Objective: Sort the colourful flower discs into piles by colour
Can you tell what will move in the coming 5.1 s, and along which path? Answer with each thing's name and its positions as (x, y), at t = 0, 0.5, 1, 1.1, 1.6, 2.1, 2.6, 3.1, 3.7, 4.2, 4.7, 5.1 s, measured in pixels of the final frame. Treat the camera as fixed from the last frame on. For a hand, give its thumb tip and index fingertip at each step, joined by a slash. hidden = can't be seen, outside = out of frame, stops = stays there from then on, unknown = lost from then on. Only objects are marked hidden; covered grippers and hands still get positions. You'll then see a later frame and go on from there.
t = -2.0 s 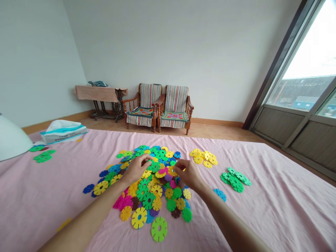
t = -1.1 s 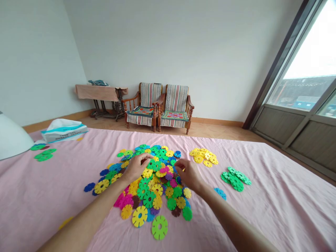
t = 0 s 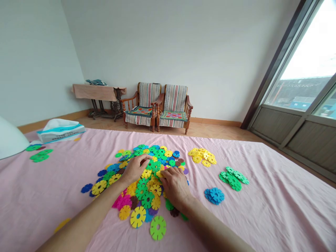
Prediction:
small yellow flower disc: (160, 174) (159, 177) (167, 174) (173, 166) (207, 161) (207, 162) (207, 162) hidden hidden hidden hidden hidden
small yellow flower disc: hidden hidden (156, 180) (156, 180) (156, 180) (156, 180) (185, 166) (206, 157) hidden hidden hidden hidden
small yellow flower disc: (169, 153) (169, 153) (169, 153) (169, 153) (169, 153) (169, 153) (169, 153) (169, 153) (169, 153) (175, 150) (187, 151) (187, 151)
left hand: (150, 160)/(153, 160) (150, 160)/(153, 160) (150, 160)/(153, 160) (150, 160)/(153, 160) (150, 161)/(153, 160) (150, 160)/(153, 160) (150, 160)/(153, 160) (156, 161)/(159, 162) (171, 156)/(170, 156) (174, 148)/(174, 152) (181, 149)/(183, 150) (173, 160)/(176, 158)
right hand: (161, 178)/(162, 179) (159, 183)/(159, 178) (171, 169)/(170, 173) (177, 163)/(176, 168) (211, 159)/(209, 156) (168, 174)/(164, 172) (164, 175)/(161, 178) (207, 158)/(205, 153) (188, 171)/(184, 172) (209, 166)/(206, 164) (211, 167)/(207, 168) (211, 169)/(206, 170)

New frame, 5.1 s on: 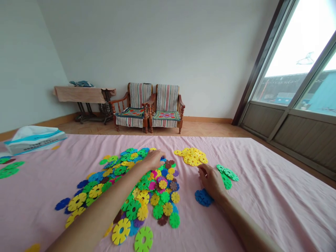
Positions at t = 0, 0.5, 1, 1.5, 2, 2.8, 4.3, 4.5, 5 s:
light blue flower disc: hidden (158, 166) (160, 165) (196, 196) (195, 202) stops
light blue flower disc: hidden hidden hidden hidden (155, 168) (155, 165) hidden (175, 170) (189, 190)
left hand: (163, 163)/(166, 161) (156, 163)/(158, 162) (162, 164)/(163, 167) (192, 185)/(195, 187) (154, 165)/(157, 165) (157, 167)/(158, 168) (162, 162)/(159, 169) (173, 164)/(170, 172) (160, 165)/(162, 166)
right hand: (201, 170)/(197, 171) (200, 170)/(197, 171) (201, 170)/(197, 171) (221, 163)/(216, 162) (201, 168)/(200, 173) (205, 167)/(204, 172) (203, 169)/(203, 174) stops

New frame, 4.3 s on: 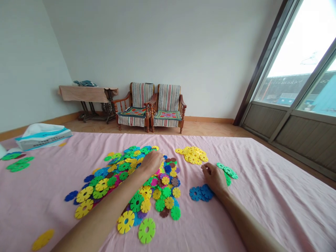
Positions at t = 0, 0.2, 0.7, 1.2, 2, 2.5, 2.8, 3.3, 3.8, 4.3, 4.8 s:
light blue flower disc: hidden (176, 166) (190, 185) stops
left hand: (164, 159)/(161, 165) (174, 161)/(172, 168) (162, 161)/(164, 162) (141, 173)/(145, 167) (184, 222)/(188, 190) (164, 185)/(165, 180) (146, 184)/(149, 178) (129, 177)/(132, 172) (127, 177)/(130, 173) (131, 173)/(131, 171) (165, 176)/(164, 175)
right hand: (203, 167)/(203, 172) (203, 166)/(203, 171) (203, 167)/(203, 172) (199, 167)/(197, 170) (195, 168)/(192, 170) stops

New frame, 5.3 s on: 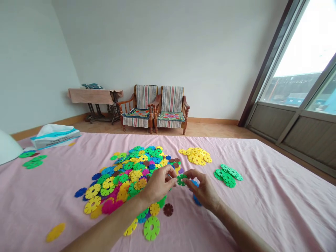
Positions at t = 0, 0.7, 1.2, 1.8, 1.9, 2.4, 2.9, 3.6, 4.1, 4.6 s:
green flower disc: (182, 180) (225, 168) hidden hidden hidden hidden hidden hidden hidden hidden
small yellow flower disc: hidden hidden (137, 176) (142, 171) (147, 169) (179, 169) (185, 154) hidden hidden hidden
small yellow flower disc: hidden hidden hidden hidden hidden (184, 175) (201, 166) (201, 162) stops
left hand: (177, 179)/(175, 179) (135, 168)/(134, 170) (137, 180)/(139, 174) (145, 169)/(141, 172) (150, 168)/(148, 169) (183, 171)/(181, 170) (188, 155)/(187, 155) (163, 147)/(161, 146) (156, 156)/(159, 150) (159, 152)/(159, 157)
right hand: (185, 177)/(183, 179) (221, 162)/(220, 162) (207, 167)/(203, 170) (204, 168)/(200, 171) (202, 168)/(198, 170) (186, 177)/(185, 181) (202, 164)/(201, 165) (205, 160)/(202, 162) (203, 166)/(202, 170) (203, 166)/(201, 171)

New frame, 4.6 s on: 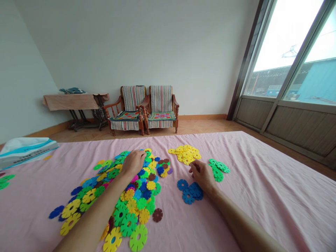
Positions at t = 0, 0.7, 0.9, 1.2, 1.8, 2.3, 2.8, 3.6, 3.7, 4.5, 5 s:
green flower disc: hidden (202, 159) (213, 163) hidden hidden hidden hidden hidden hidden hidden hidden
light blue flower disc: hidden hidden hidden hidden hidden hidden hidden (151, 169) (155, 169) (175, 182) (182, 185)
left hand: (147, 156)/(147, 161) (157, 157)/(156, 159) (141, 153)/(142, 154) (143, 153)/(145, 153) (147, 157)/(150, 157) (138, 161)/(141, 160) (146, 175)/(151, 169) (153, 171)/(155, 167) (156, 173)/(158, 169) (172, 176)/(174, 180) (161, 182)/(164, 181)
right hand: (190, 165)/(189, 170) (204, 158)/(202, 158) (218, 155)/(215, 159) (199, 158)/(200, 165) (191, 166)/(195, 175) (191, 166)/(195, 175) (191, 167)/(196, 175) (191, 166)/(195, 175) (191, 167)/(195, 175) (191, 166)/(194, 175) (193, 168)/(191, 172)

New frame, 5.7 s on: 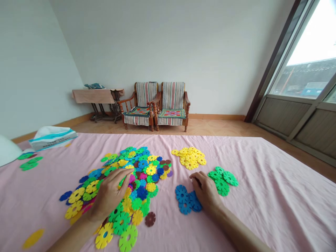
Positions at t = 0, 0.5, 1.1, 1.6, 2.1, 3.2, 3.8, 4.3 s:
left hand: (130, 177)/(135, 172) (128, 168)/(132, 164) (131, 170)/(129, 167) (133, 166)/(132, 168) (143, 161)/(144, 162) (138, 179)/(140, 165) (146, 188)/(150, 174) (151, 194)/(155, 178)
right hand: (195, 179)/(190, 180) (197, 176)/(192, 175) (195, 179)/(190, 179) (194, 180)/(189, 181) (194, 179)/(188, 181) (195, 179)/(189, 179) (185, 188)/(182, 181) (181, 199)/(178, 199)

